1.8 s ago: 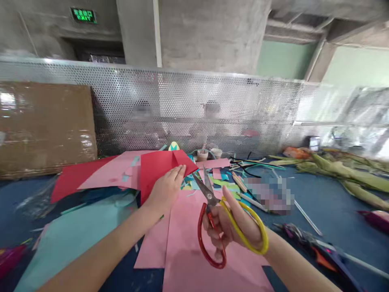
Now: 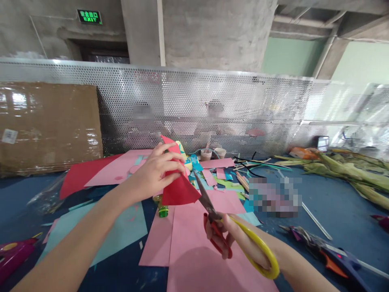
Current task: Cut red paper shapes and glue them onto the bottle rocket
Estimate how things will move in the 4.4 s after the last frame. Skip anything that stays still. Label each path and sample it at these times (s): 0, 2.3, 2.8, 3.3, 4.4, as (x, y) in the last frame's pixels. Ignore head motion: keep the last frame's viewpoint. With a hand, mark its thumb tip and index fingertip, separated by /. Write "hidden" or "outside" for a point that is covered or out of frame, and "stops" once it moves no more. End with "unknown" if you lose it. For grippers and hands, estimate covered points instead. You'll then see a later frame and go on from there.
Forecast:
red paper sheet: (179, 180) (183, 160) (180, 162) stops
left hand: (178, 171)/(184, 177) (180, 158)/(182, 155) (182, 159)/(184, 159) stops

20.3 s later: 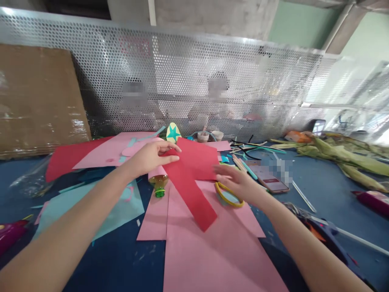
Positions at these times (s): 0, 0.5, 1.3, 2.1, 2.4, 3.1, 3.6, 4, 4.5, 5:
red paper strip: (191, 191) (214, 176) (224, 162) (210, 146) (212, 154) (210, 170) (204, 167) (200, 168) (201, 182) (196, 173)
pink paper-wrapped bottle rocket: (157, 172) (157, 172) (158, 145) (180, 197) (182, 194) (173, 199) stops
left hand: (181, 158)/(180, 153) (145, 179)/(171, 166) (153, 132)/(161, 125) (185, 192)/(203, 161) (185, 195)/(203, 163) (157, 187)/(178, 161) (190, 152)/(188, 150) (181, 150)/(181, 153) (176, 147)/(184, 148) (179, 148)/(187, 150)
right hand: (216, 178)/(212, 173) (214, 172)/(216, 174) (227, 161)/(226, 160) (192, 130)/(185, 134) (195, 142)/(188, 142) (192, 145)/(187, 146) (188, 147)/(186, 147) (197, 148)/(194, 147) (193, 145)/(190, 148) (194, 143)/(194, 148)

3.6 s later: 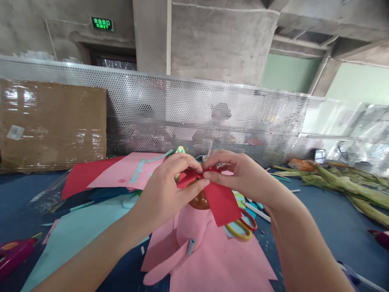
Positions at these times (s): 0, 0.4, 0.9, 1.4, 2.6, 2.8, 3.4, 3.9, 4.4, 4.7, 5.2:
red paper strip: (216, 195) (213, 195) (214, 208) (210, 200) (208, 211) (209, 209) (208, 206) (209, 203) (205, 197) (206, 197) (209, 198)
left hand: (205, 180)/(203, 179) (198, 178)/(197, 181) (194, 176)/(200, 177) (196, 176)/(202, 178) (196, 180)/(198, 181) (196, 178)/(197, 180) (198, 178)/(204, 172) (195, 174)/(205, 172) (199, 175)/(206, 173) (199, 174)/(208, 173) (200, 176)/(200, 168)
right hand: (203, 176)/(201, 175) (211, 177)/(207, 176) (207, 174)/(205, 177) (208, 173)/(208, 176) (211, 180)/(218, 181) (210, 180)/(217, 177) (208, 179)/(205, 174) (208, 178)/(207, 178) (211, 178)/(208, 185) (213, 177)/(210, 186) (217, 177)/(212, 181)

